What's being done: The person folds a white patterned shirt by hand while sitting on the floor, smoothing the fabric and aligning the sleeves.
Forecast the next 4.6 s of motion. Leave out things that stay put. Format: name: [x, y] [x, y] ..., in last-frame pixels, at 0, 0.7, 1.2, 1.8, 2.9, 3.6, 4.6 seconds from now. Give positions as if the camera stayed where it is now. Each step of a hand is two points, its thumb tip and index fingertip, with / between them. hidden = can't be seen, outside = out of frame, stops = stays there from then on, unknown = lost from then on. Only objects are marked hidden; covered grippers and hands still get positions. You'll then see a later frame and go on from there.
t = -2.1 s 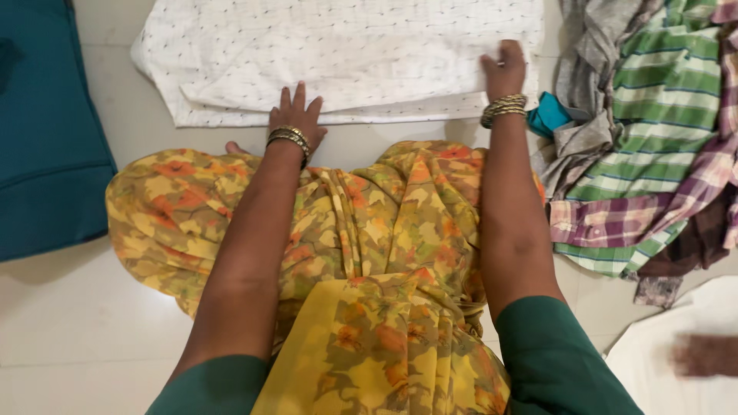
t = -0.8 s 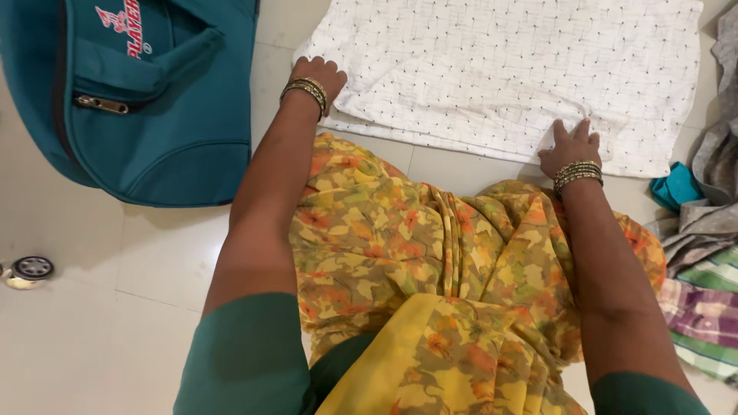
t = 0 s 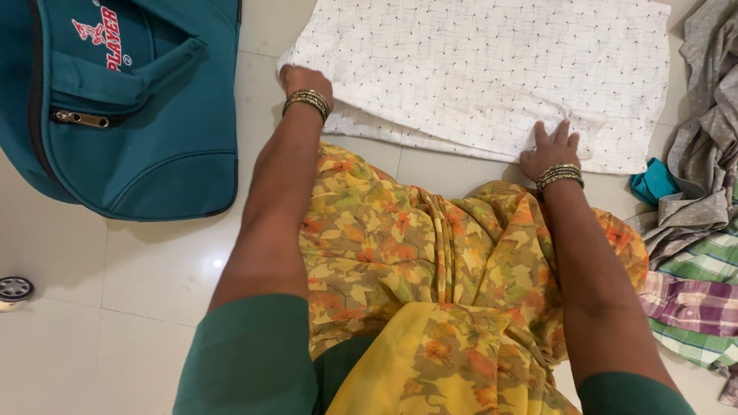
white patterned shirt: [484, 71] [477, 74] [475, 77] [482, 85] [474, 89] [486, 87] [485, 85]
left hand: [316, 98]/[308, 99] [378, 111]/[372, 112] [375, 108]/[365, 107] [450, 117]/[431, 87] [441, 123]/[437, 94] stops
right hand: [523, 154]/[540, 122] [521, 157]/[529, 126] [517, 147]/[521, 129] [511, 124]/[521, 102] [628, 149]/[639, 149] [540, 94]/[553, 71] [580, 102]/[578, 85]

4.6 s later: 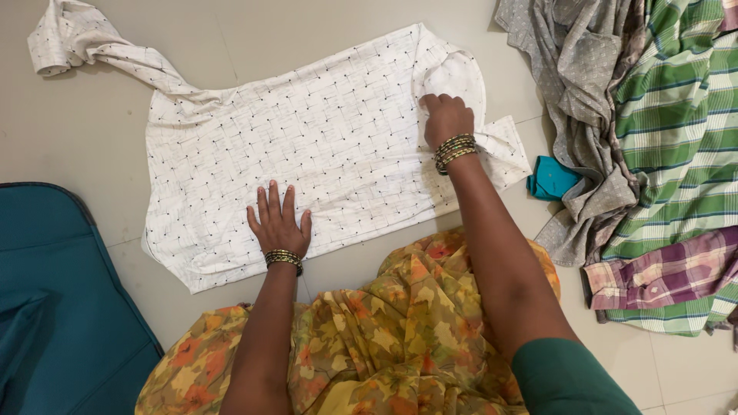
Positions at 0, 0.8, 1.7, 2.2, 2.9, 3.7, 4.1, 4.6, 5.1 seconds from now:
left hand: [307, 212]/[290, 188] [309, 214]/[293, 189] [310, 213]/[294, 189] [311, 212]/[294, 188] [311, 211]/[295, 187] [318, 185]/[296, 163] [261, 176]/[229, 159] [275, 152]/[248, 128] [222, 118]/[188, 100]
right hand: [437, 117]/[426, 101] [459, 45]/[455, 40] [499, 85]/[505, 71] [508, 146]/[517, 143] [420, 149]/[421, 124] [366, 164]/[368, 133] [325, 158]/[329, 124] [366, 116]/[382, 85] [412, 60]/[431, 24]

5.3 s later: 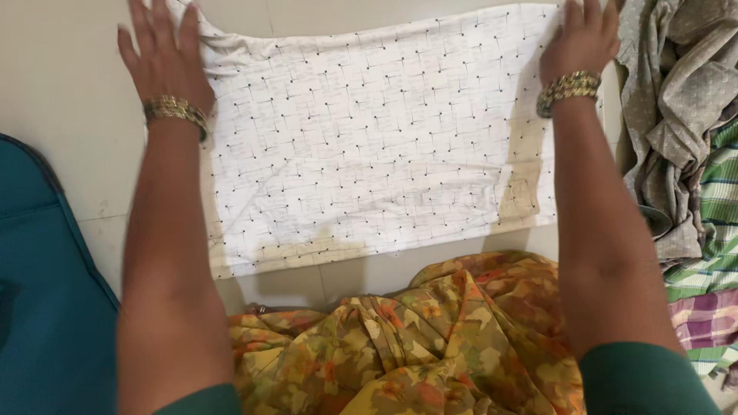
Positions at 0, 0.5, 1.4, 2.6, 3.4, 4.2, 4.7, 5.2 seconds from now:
white patterned shirt: [381, 138] [365, 159] [377, 197] [373, 197] [374, 207] [368, 210] [366, 205] [363, 204]
left hand: [184, 67]/[186, 13] [135, 100]/[117, 86] [279, 261]/[258, 224] [258, 234]/[256, 223] [278, 247]/[253, 240] [264, 223]/[247, 221] [267, 199]/[257, 179] [250, 190]/[243, 179]
right hand: [559, 29]/[567, 2] [577, 53]/[567, 56] [579, 132]/[582, 122] [562, 165]/[566, 159] [584, 133]/[589, 107] [596, 120]/[598, 107] [565, 105]/[559, 98] [579, 112]/[570, 84]

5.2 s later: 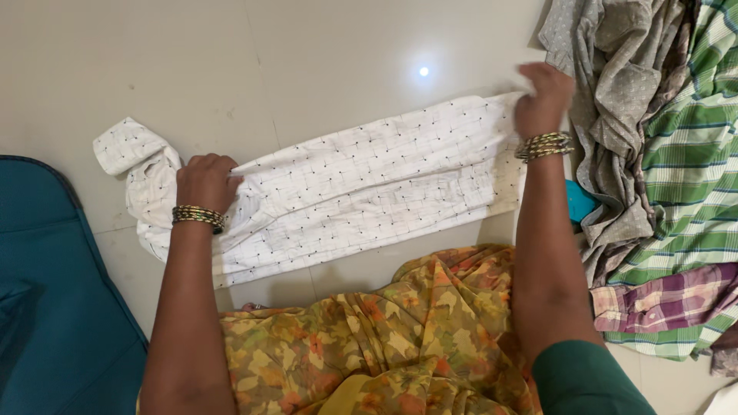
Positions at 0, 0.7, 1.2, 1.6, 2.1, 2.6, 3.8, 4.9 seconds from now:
white patterned shirt: [340, 189] [339, 187] [344, 195] [345, 201] [345, 203] [343, 176] [350, 177] [365, 182]
left hand: [238, 178]/[232, 169] [247, 177]/[240, 161] [252, 179]/[257, 185] [239, 189]/[246, 191] [238, 189]/[245, 190] [199, 143]/[198, 139] [262, 171]/[231, 142] [149, 168]/[128, 149]
right hand: [531, 101]/[519, 77] [528, 92]/[534, 90] [524, 114]/[520, 102] [516, 120]/[520, 100] [524, 110]/[528, 106] [550, 85]/[562, 80] [473, 124]/[505, 97] [350, 239]/[349, 208]

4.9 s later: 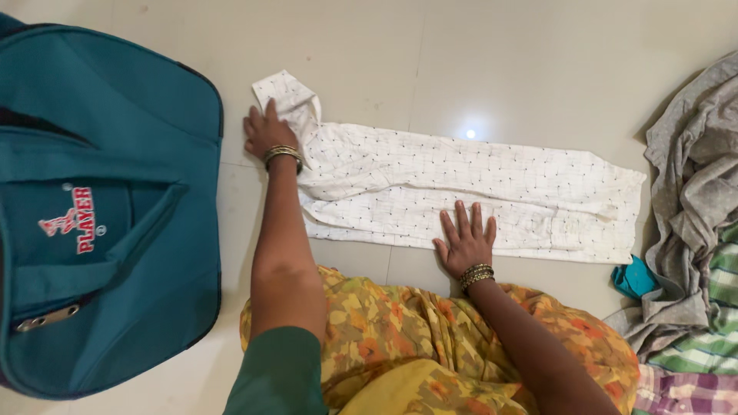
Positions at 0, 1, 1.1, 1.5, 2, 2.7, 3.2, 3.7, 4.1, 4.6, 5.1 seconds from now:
white patterned shirt: [461, 194] [460, 187] [461, 186] [495, 238] [471, 241] [480, 328] [464, 331] [470, 303] [471, 282] [486, 277] [487, 185]
left hand: [282, 121]/[272, 100] [277, 103]/[267, 87] [269, 80]/[261, 70] [291, 146]/[278, 135] [470, 284]/[456, 280] [496, 401]/[509, 351] [507, 400]/[501, 394] [517, 400]/[513, 399] [494, 353]/[489, 343] [378, 207]/[378, 189] [324, 131]/[324, 123]
right hand: [437, 238]/[444, 211] [437, 232]/[444, 204] [438, 231]/[446, 203] [445, 228]/[454, 198] [485, 326]/[522, 271] outside outside outside [550, 375]/[557, 364] [717, 363]/[707, 354] [706, 203]/[684, 183]

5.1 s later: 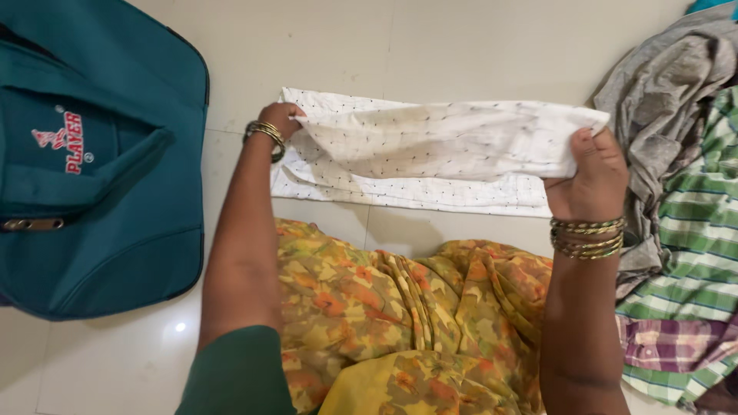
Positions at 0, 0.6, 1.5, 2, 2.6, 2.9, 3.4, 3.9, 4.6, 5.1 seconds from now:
white patterned shirt: [438, 152] [424, 149] [421, 149] [422, 152] [427, 148] [427, 148] [423, 147] [426, 148] [438, 148] [438, 148]
left hand: [303, 126]/[303, 119] [317, 80]/[306, 75] [287, 95]/[276, 85] [383, 132]/[381, 109] [424, 141]/[418, 109] [410, 139]/[400, 112] [429, 128]/[432, 119] [414, 129]/[413, 126] [400, 123]/[383, 99] [335, 106]/[307, 82]
right hand: [586, 131]/[571, 120] [527, 145]/[531, 137] [518, 140]/[524, 128] [511, 137]/[518, 122] [455, 138]/[461, 112] [461, 141]/[471, 126] [508, 137]/[525, 130] [511, 136]/[526, 119] [420, 128]/[432, 106] [483, 123]/[508, 108]

